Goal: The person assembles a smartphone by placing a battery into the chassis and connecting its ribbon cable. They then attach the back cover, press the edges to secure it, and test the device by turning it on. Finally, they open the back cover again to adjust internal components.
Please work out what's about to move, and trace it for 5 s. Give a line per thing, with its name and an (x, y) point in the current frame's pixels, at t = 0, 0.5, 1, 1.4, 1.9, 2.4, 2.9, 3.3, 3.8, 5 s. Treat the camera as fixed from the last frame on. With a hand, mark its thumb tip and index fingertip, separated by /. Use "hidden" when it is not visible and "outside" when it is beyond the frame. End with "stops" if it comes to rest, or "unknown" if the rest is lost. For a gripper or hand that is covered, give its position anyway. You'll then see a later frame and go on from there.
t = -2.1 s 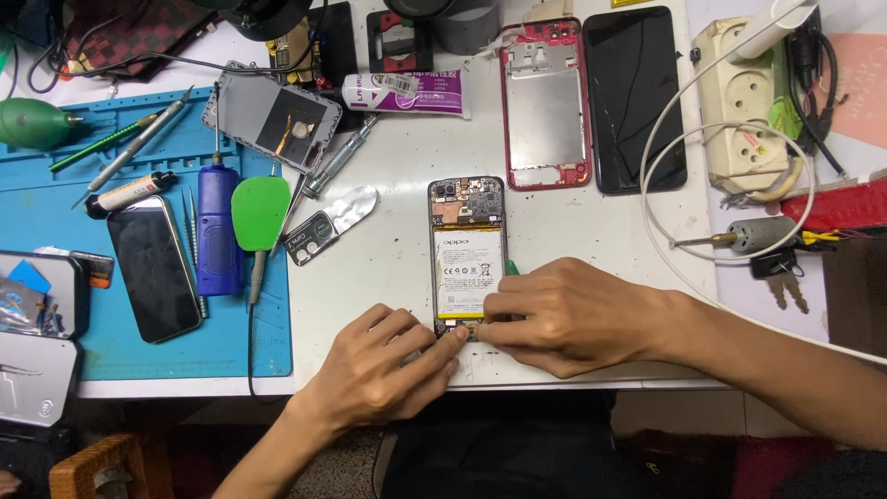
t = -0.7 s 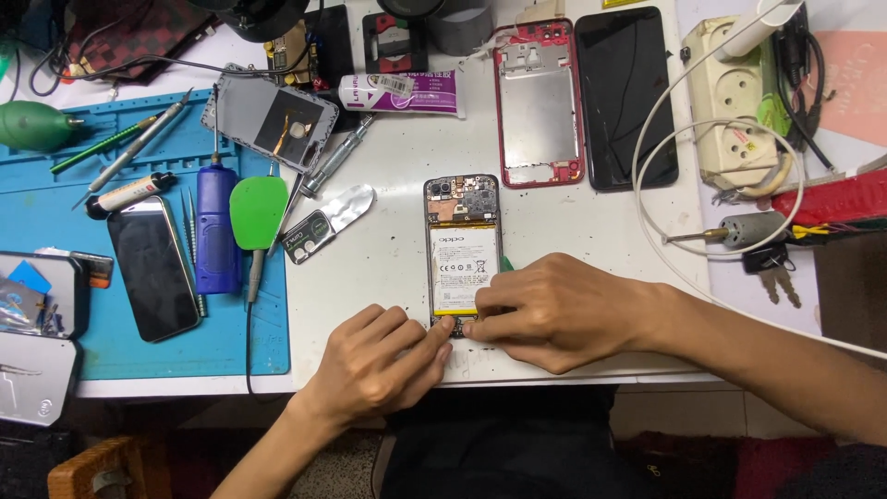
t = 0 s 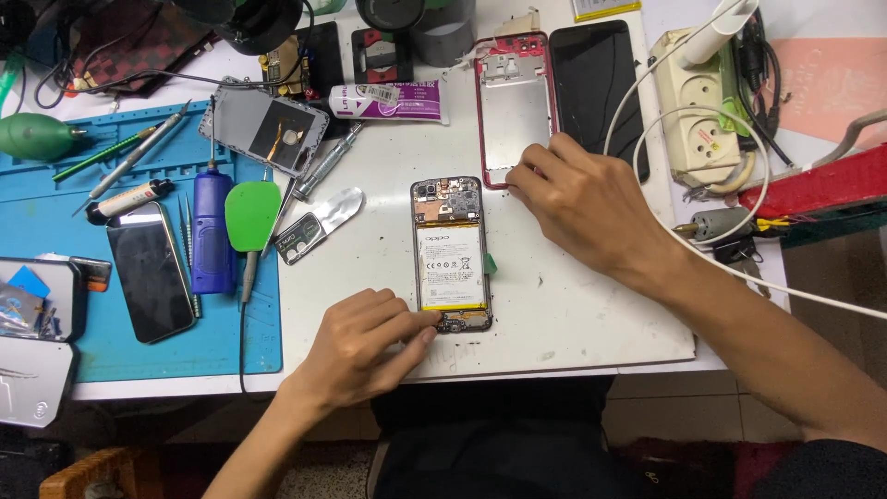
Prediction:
red phone back housing: (516, 109) (520, 104) (444, 192) (411, 269) (397, 273) (423, 261) (441, 263) (452, 264) stops
left hand: (432, 330)/(435, 323) (411, 298)/(426, 285) (382, 226)/(383, 166) (371, 225)/(440, 215) (438, 250)/(401, 172) (468, 215)/(414, 183) (489, 217)/(422, 188) (464, 217)/(419, 191) (472, 209)/(423, 185) (449, 170)/(430, 202)
right hand: (520, 180)/(524, 180) (572, 126)/(576, 118) (503, 250)/(506, 230) (455, 364)/(441, 361) (488, 280)/(486, 269) (515, 276)/(526, 270) (505, 270)/(493, 265) (540, 323)/(503, 290) (498, 350)/(491, 284) (481, 346)/(483, 303)

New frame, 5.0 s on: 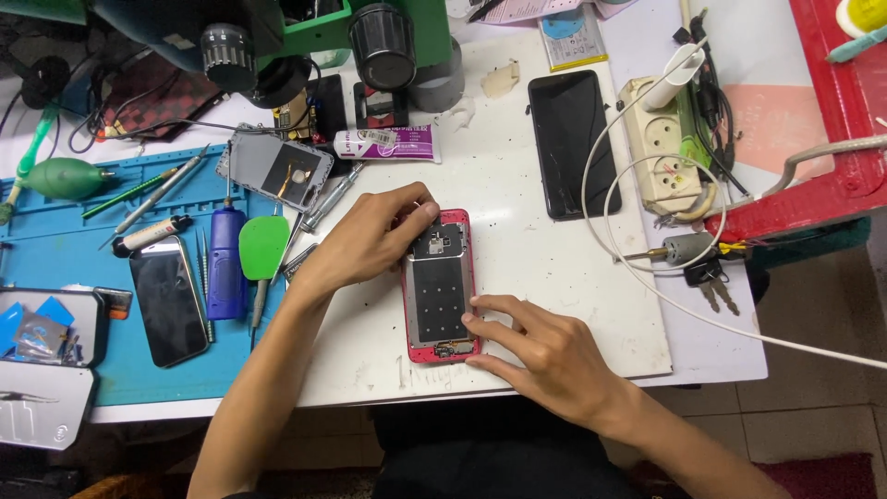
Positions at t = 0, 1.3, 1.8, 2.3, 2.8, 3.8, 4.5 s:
red phone back housing: (441, 286) (464, 274) (497, 262) (519, 306) (452, 223) stops
Oppo smartphone body with battery and screen: hidden (464, 275) (497, 263) (520, 311) (454, 228) stops
left hand: (437, 205)/(420, 232) (432, 201)/(438, 216) (418, 208)/(451, 174) (460, 279)/(471, 257) (393, 210)/(404, 198) (429, 215)/(439, 217) (436, 219)/(446, 218)
right hand: (469, 362)/(470, 323) (466, 197)/(452, 233) (488, 177)/(464, 208) (449, 244)/(441, 286) (465, 245)/(435, 209) (463, 235)/(445, 218) (452, 231)/(447, 226)

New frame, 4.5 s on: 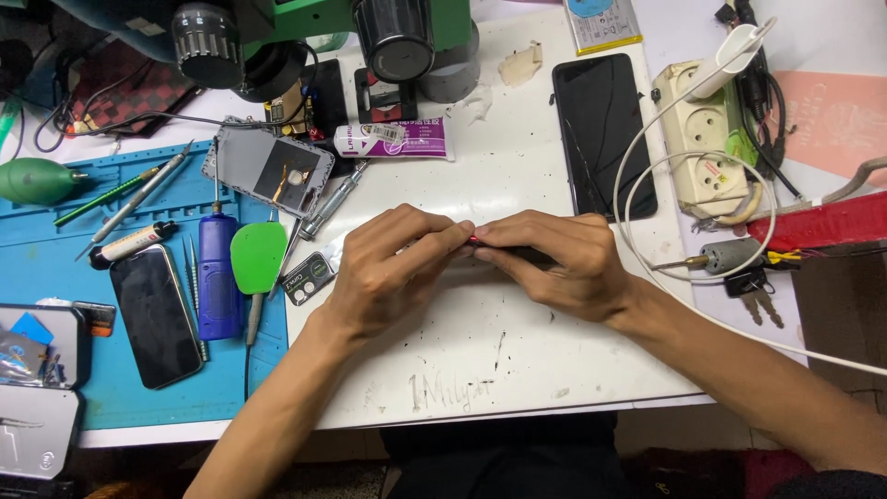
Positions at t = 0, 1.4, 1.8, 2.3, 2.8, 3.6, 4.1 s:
red phone back housing: (478, 243) (482, 234) (471, 224) (472, 230) (469, 233) (498, 242) (490, 247)
left hand: (460, 234)/(472, 234) (456, 232)/(476, 233) (443, 228)/(462, 226) (449, 229)/(469, 231) (461, 228)/(473, 231) (448, 232)/(447, 227) (456, 269)/(465, 252)
right hand: (480, 248)/(474, 244) (488, 234)/(485, 238) (491, 231)/(492, 216) (488, 236)/(486, 221) (488, 240)/(487, 225) (520, 250)/(528, 239) (503, 282)/(491, 272)

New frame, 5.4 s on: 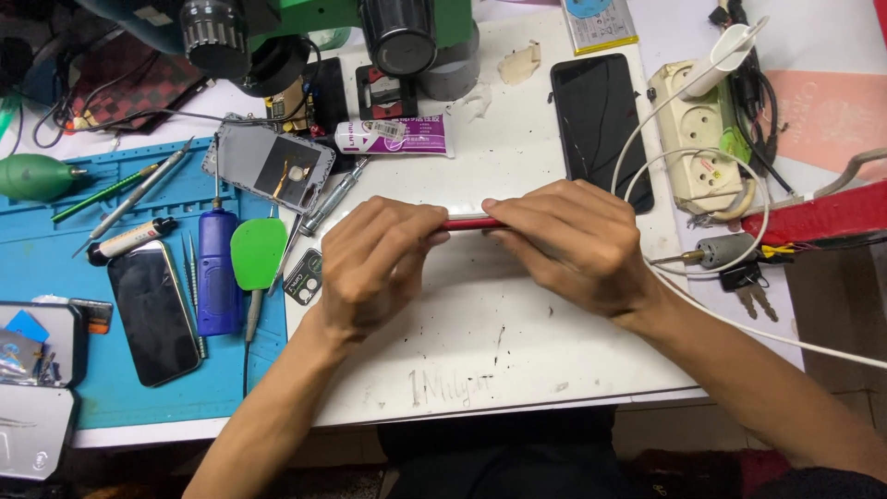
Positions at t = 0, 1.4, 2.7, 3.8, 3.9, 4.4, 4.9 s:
red phone back housing: (471, 223) (480, 225) (479, 225) (443, 221) (453, 226) (491, 187) (497, 177)
Oppo smartphone body with battery and screen: (471, 227) (480, 230) (478, 232) (443, 224) (453, 229) (494, 189) (500, 178)
left hand: (445, 222)/(453, 218) (451, 220)/(466, 229) (453, 222)/(470, 224) (397, 184)/(402, 175) (408, 191)/(412, 185) (452, 207)/(461, 194) (446, 211)/(457, 219)
right hand: (496, 225)/(486, 213) (486, 227)/(478, 221) (494, 230)/(489, 211) (496, 216)/(498, 162) (477, 251)/(468, 199) (497, 208)/(494, 180) (495, 198)/(492, 156)

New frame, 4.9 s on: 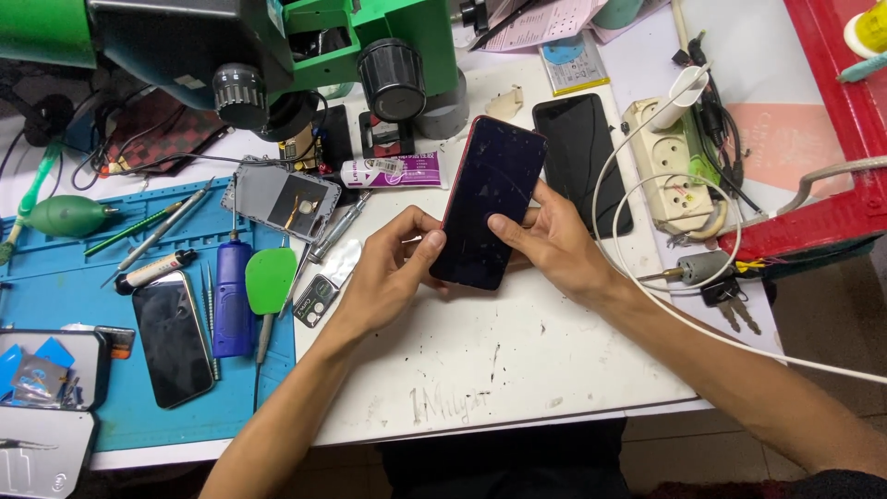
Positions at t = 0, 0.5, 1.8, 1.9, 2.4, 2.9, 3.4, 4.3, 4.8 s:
red phone back housing: (485, 202) (497, 193) (509, 181) (512, 180) (511, 182) (512, 183) (504, 193) (512, 185) (516, 180)
Oppo smartphone body with battery and screen: (488, 204) (500, 194) (512, 183) (515, 181) (513, 183) (514, 185) (507, 195) (515, 186) (518, 182)
left hand: (440, 233)/(451, 241) (451, 236)/(461, 227) (460, 257)/(476, 223) (461, 259)/(477, 220) (461, 259)/(475, 220) (462, 264)/(478, 224) (460, 256)/(470, 239) (457, 250)/(466, 225) (458, 260)/(469, 219)
right hand: (483, 221)/(481, 185) (500, 206)/(499, 175) (516, 195)/(518, 154) (519, 193)/(520, 155) (517, 194)/(519, 159) (517, 193)/(521, 158) (507, 202)/(507, 166) (516, 195)/(520, 166) (522, 191)/(526, 162)

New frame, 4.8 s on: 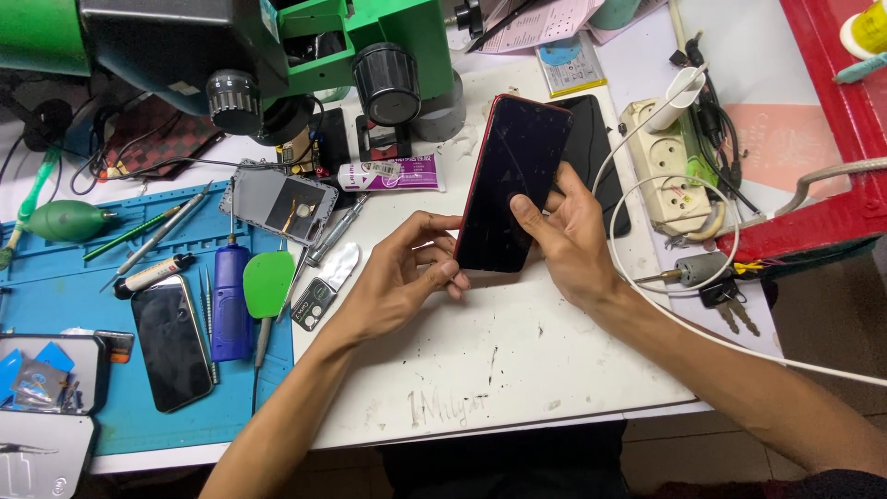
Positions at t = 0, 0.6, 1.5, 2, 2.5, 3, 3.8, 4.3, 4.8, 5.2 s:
red phone back housing: (511, 183) (508, 184) (506, 186) (506, 188) (507, 186) (507, 187) (491, 205) (484, 215) (479, 220) (496, 196)
Oppo smartphone body with battery and screen: (514, 184) (511, 185) (509, 187) (509, 189) (509, 188) (510, 189) (493, 207) (486, 216) (481, 221) (498, 198)
left hand: (454, 263)/(465, 222) (459, 272)/(465, 220) (453, 264)/(458, 235) (454, 255)/(456, 235) (450, 257)/(455, 231) (457, 262)/(458, 234) (446, 243)/(446, 247) (445, 235)/(456, 253) (439, 239)/(447, 248) (446, 243)/(461, 225)
right hand: (518, 193)/(522, 164) (517, 193)/(521, 166) (514, 195)/(516, 162) (512, 198)/(517, 167) (512, 196)/(517, 163) (514, 196)/(517, 167) (491, 213)/(490, 176) (485, 224)/(484, 192) (478, 231)/(476, 195) (501, 204)/(504, 167)

